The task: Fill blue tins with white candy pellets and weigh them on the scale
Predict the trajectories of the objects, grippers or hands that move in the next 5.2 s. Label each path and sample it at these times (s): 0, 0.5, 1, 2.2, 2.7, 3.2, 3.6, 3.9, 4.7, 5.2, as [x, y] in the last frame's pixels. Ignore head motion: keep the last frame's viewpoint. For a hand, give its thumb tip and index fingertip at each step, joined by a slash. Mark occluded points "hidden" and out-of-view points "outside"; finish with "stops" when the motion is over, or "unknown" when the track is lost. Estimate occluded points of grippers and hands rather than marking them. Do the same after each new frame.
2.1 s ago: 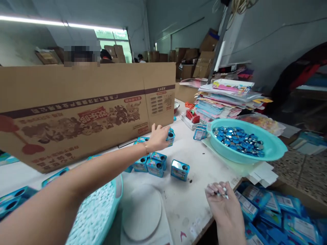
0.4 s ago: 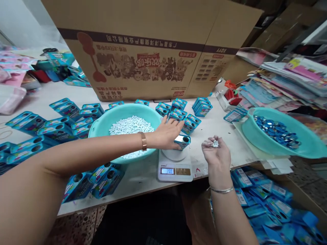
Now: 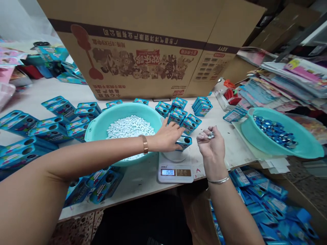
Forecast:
blue tin: [183, 142] [185, 142] [184, 141] [211, 122] [208, 111] [205, 111] stops
blue tin: [188, 127] [188, 127] [188, 127] [188, 127] [188, 127] [191, 127] [191, 127] [192, 125] [191, 132] [185, 138]
handful of white candy pellets: [209, 135] [204, 132] [211, 133] [245, 162] [245, 175] [236, 165] [234, 167] [231, 165] [236, 160] [218, 135]
left hand: [182, 148]/[184, 132] [185, 149]/[183, 139] [185, 148]/[184, 137] [213, 124]/[209, 119] [211, 114]/[213, 109] [191, 129]/[193, 123] [191, 124]/[192, 125] [191, 124]/[192, 125] [190, 134]/[192, 128] [185, 147]/[185, 126]
right hand: [214, 124]/[212, 129] [208, 121]/[207, 128] [215, 123]/[214, 129] [252, 154]/[249, 160] [249, 168]/[248, 172] [242, 158]/[239, 163] [238, 160]/[238, 165] [235, 157]/[235, 162] [239, 151]/[240, 157] [221, 123]/[221, 130]

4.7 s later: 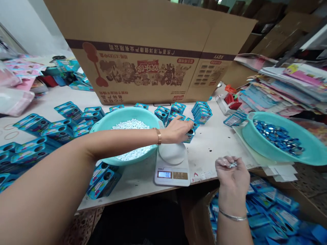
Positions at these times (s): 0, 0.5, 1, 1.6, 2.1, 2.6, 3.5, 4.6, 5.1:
blue tin: [188, 135] [181, 141] [181, 141] [182, 140] [182, 141] [182, 141] [182, 140] hidden hidden
handful of white candy pellets: [231, 164] [211, 137] [202, 134] [196, 130] [195, 130] [199, 130] [194, 131] hidden [131, 124]
left hand: [186, 137]/[189, 132] [181, 149]/[181, 129] [180, 148]/[182, 133] [181, 147]/[181, 136] [181, 146]/[181, 137] [182, 147]/[180, 138] [181, 146]/[181, 138] [175, 160]/[179, 146] [171, 161]/[175, 140]
right hand: [234, 154]/[235, 161] [215, 126]/[214, 133] [206, 123]/[205, 128] [203, 118]/[198, 126] [200, 119]/[197, 127] [203, 122]/[202, 127] [198, 125]/[199, 124] unknown

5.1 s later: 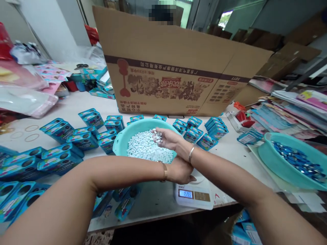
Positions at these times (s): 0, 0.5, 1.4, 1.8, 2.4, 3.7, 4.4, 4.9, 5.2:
blue tin: hidden [203, 156] [202, 156] [199, 158] [202, 159] [224, 149] [225, 142] stops
blue tin: [206, 142] [206, 142] [206, 142] [206, 142] [206, 142] [206, 142] [206, 142] [210, 143] [212, 150]
handful of white candy pellets: [157, 137] [189, 132] [222, 150] [235, 157] [242, 161] [255, 184] [251, 179] [249, 176] [253, 193]
left hand: [196, 179]/[199, 156] [197, 172]/[200, 153] [209, 163]/[205, 151] [202, 154]/[201, 154] [213, 149]/[213, 151] [227, 153]/[225, 148] [232, 140]/[228, 134] [209, 145]/[213, 142] [213, 153]/[210, 148]
right hand: [154, 129]/[153, 132] [191, 118]/[191, 126] [231, 139]/[227, 143] [241, 148]/[240, 151] [247, 151]/[246, 155] [262, 175]/[258, 179] [233, 134]/[234, 137] [251, 163]/[244, 164] [254, 180]/[253, 183]

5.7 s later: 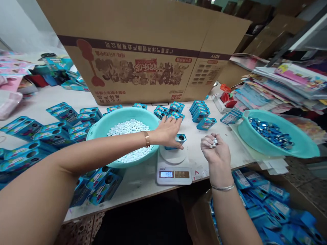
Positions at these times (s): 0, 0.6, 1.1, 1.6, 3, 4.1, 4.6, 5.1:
blue tin: [178, 141] [178, 141] [178, 141] [150, 109] [177, 144] [187, 139] [209, 123] [208, 122]
handful of white candy pellets: [214, 142] [214, 140] [212, 146] [203, 142] [220, 157] [224, 160] [237, 174] [236, 174]
left hand: [182, 148]/[181, 121] [177, 147]/[176, 127] [178, 147]/[176, 139] [142, 117]/[147, 112] [184, 141]/[183, 115] [186, 140]/[185, 136] [212, 127]/[213, 123] [198, 125]/[198, 110]
right hand: [214, 133]/[216, 135] [217, 133]/[216, 132] [213, 137]/[216, 138] [201, 134]/[205, 136] [220, 148]/[224, 150] [224, 149]/[225, 153] [238, 165]/[237, 168] [235, 165]/[237, 168]

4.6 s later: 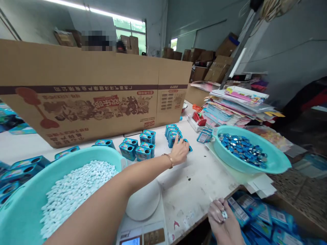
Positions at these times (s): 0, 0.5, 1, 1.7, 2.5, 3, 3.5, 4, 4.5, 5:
blue tin: [143, 154] [143, 154] [143, 158] [145, 193] [98, 179] [90, 189] [83, 193] [85, 193] [86, 191] [102, 195]
blue tin: [148, 148] [148, 150] [148, 152] [149, 181] [143, 184] stops
handful of white candy pellets: [224, 214] [223, 214] [216, 222] [209, 227] [197, 208] [175, 182] [151, 168] [149, 169] [160, 164] [193, 212]
left hand: [185, 153]/[186, 148] [168, 156]/[167, 138] [144, 163]/[149, 150] [140, 201]/[149, 174] [99, 192]/[94, 181] [88, 200]/[93, 185] [78, 205]/[85, 189] [81, 202]/[86, 189] [81, 202]/[87, 190] [99, 205]/[96, 195]
right hand: [221, 200]/[223, 204] [219, 201]/[222, 204] [212, 207]/[217, 210] [204, 210]/[210, 213] [195, 191]/[198, 196] [172, 163]/[174, 170] [152, 147]/[153, 154] [149, 150]/[152, 156] [160, 147]/[161, 154] [196, 191]/[193, 203]

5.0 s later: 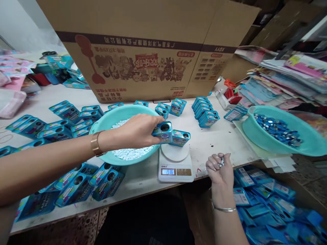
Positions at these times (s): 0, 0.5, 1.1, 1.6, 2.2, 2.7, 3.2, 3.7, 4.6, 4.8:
blue tin: [162, 133] [178, 145] [211, 135] [214, 131] [182, 143] [176, 142] stops
blue tin: [180, 138] [184, 137] [215, 126] [219, 123] [212, 124] stops
handful of white candy pellets: [221, 162] [213, 158] [234, 170] [247, 185] [222, 152] [203, 134] [196, 129] [195, 129] [196, 131] [193, 133]
left hand: [164, 138]/[158, 132] [176, 150]/[177, 142] [211, 139]/[212, 131] [216, 134]/[214, 128] [180, 151]/[184, 121] [169, 148]/[172, 121] [178, 148]/[178, 132] [181, 148]/[180, 137] [174, 147]/[174, 133] [175, 148]/[175, 134]
right hand: [227, 149]/[222, 157] [214, 146]/[209, 147] [239, 160]/[230, 160] [254, 175]/[246, 174] [228, 139]/[224, 146] [206, 120]/[206, 126] [202, 114]/[198, 121] [200, 115]/[196, 123] [203, 118]/[199, 125] [202, 119]/[198, 125]

